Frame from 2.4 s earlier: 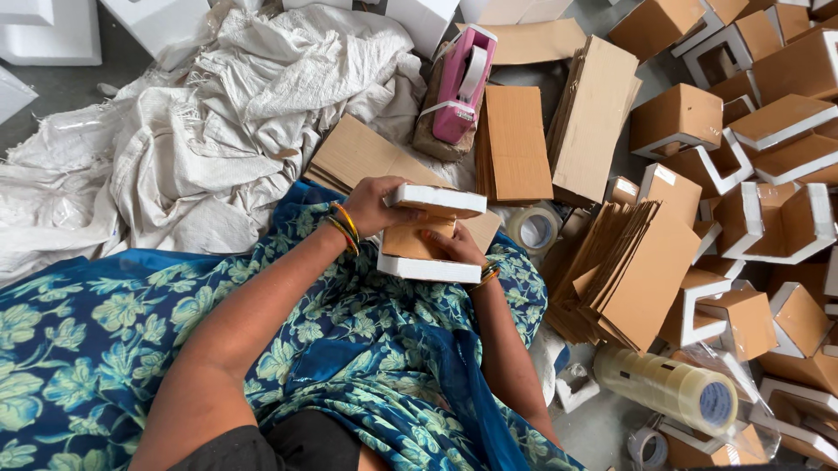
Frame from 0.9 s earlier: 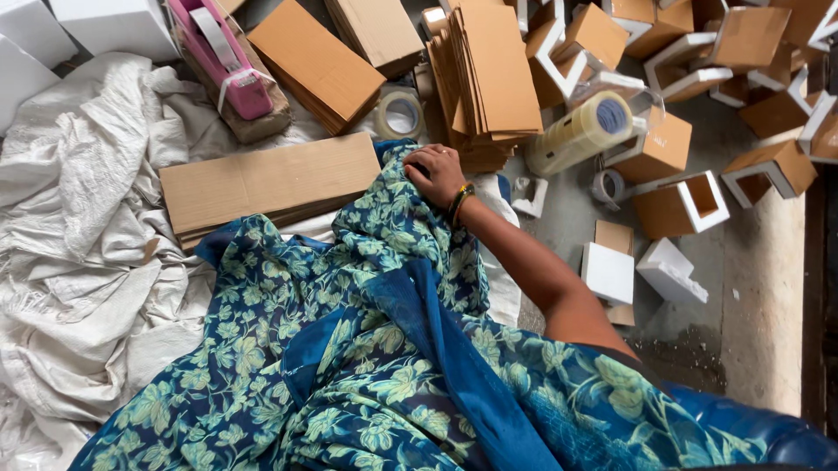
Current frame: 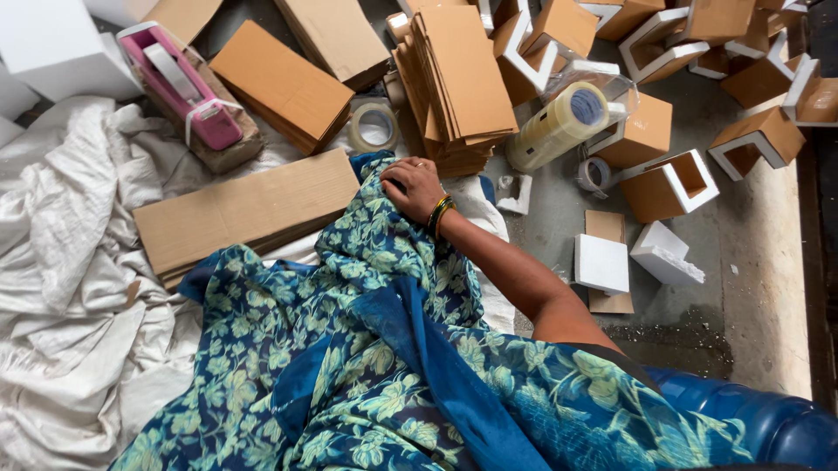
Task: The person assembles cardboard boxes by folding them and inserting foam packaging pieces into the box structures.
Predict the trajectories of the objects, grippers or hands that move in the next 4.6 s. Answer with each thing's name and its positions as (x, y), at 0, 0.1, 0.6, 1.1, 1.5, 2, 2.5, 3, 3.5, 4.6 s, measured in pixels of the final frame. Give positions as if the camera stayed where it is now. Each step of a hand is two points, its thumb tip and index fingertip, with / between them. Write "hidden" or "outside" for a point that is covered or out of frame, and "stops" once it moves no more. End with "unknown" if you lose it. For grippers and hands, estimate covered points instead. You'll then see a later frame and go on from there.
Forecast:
U-shaped cardboard and foam insert: outside outside outside outside outside (342, 216) (389, 244) (396, 247) (398, 246) (383, 237)
left hand: (215, 307)/(219, 309) (214, 302)/(220, 307) (252, 281)/(261, 292) (258, 290)/(261, 303) (241, 249)/(239, 244) (335, 253)/(340, 206) (391, 283)/(405, 253) (404, 285)/(418, 257) (403, 285)/(417, 256) (374, 283)/(381, 247)
right hand: (386, 184)/(384, 179) (388, 188)/(387, 182) outside (499, 8)/outside (436, 70)/(441, 44) (451, 241)/(434, 242) (461, 237)/(459, 232) (461, 224)/(454, 209) (469, 230)/(470, 220) (438, 219)/(430, 210)

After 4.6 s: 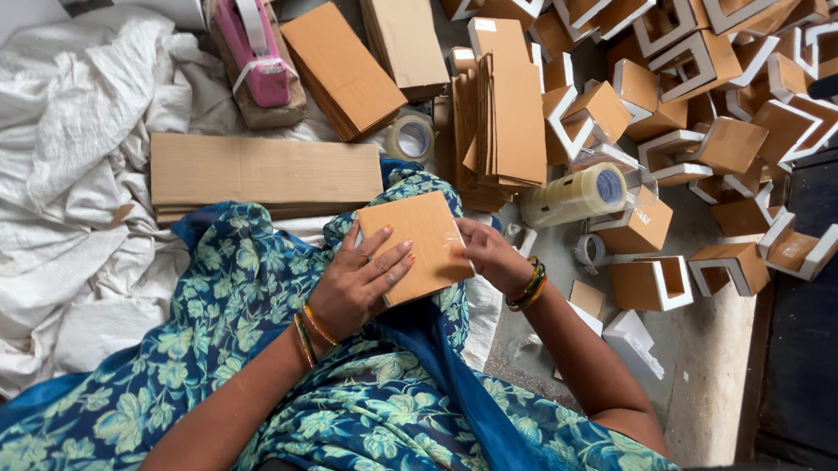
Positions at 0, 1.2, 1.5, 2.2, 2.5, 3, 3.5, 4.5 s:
U-shaped cardboard and foam insert: (414, 249) (389, 228) (403, 222) (419, 229) (432, 229) (434, 204) (439, 218) (431, 228)
left hand: (388, 289)/(409, 258) (353, 183)/(357, 183) (381, 219)/(365, 170) (395, 226)/(387, 205) (370, 214)/(365, 184) (422, 278)/(415, 244) (420, 284)/(410, 251) (409, 302)/(409, 256)
right hand: (456, 247)/(448, 237) (423, 222)/(417, 176) (449, 194)/(448, 171) (434, 227)/(435, 212) (439, 228)/(439, 219) (496, 243)/(483, 225) (464, 278)/(450, 251) (439, 288)/(438, 259)

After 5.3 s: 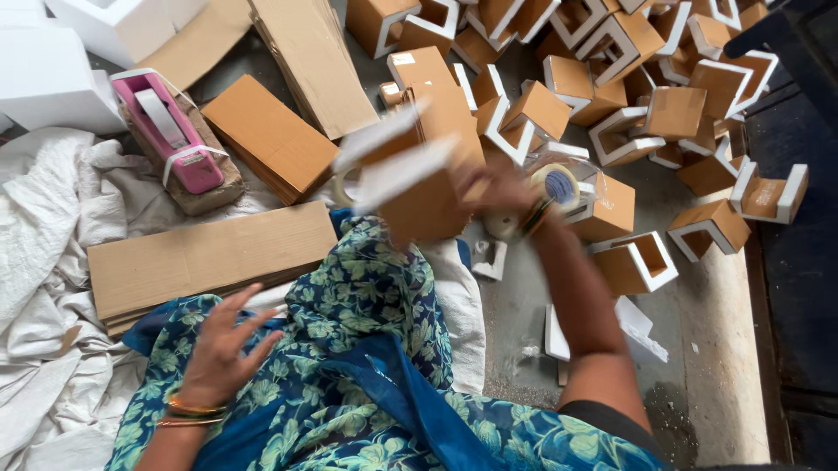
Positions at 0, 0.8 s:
U-shaped cardboard and foam insert: (409, 177) outside
right hand: (461, 215)/(463, 194) (368, 241)/(365, 223)

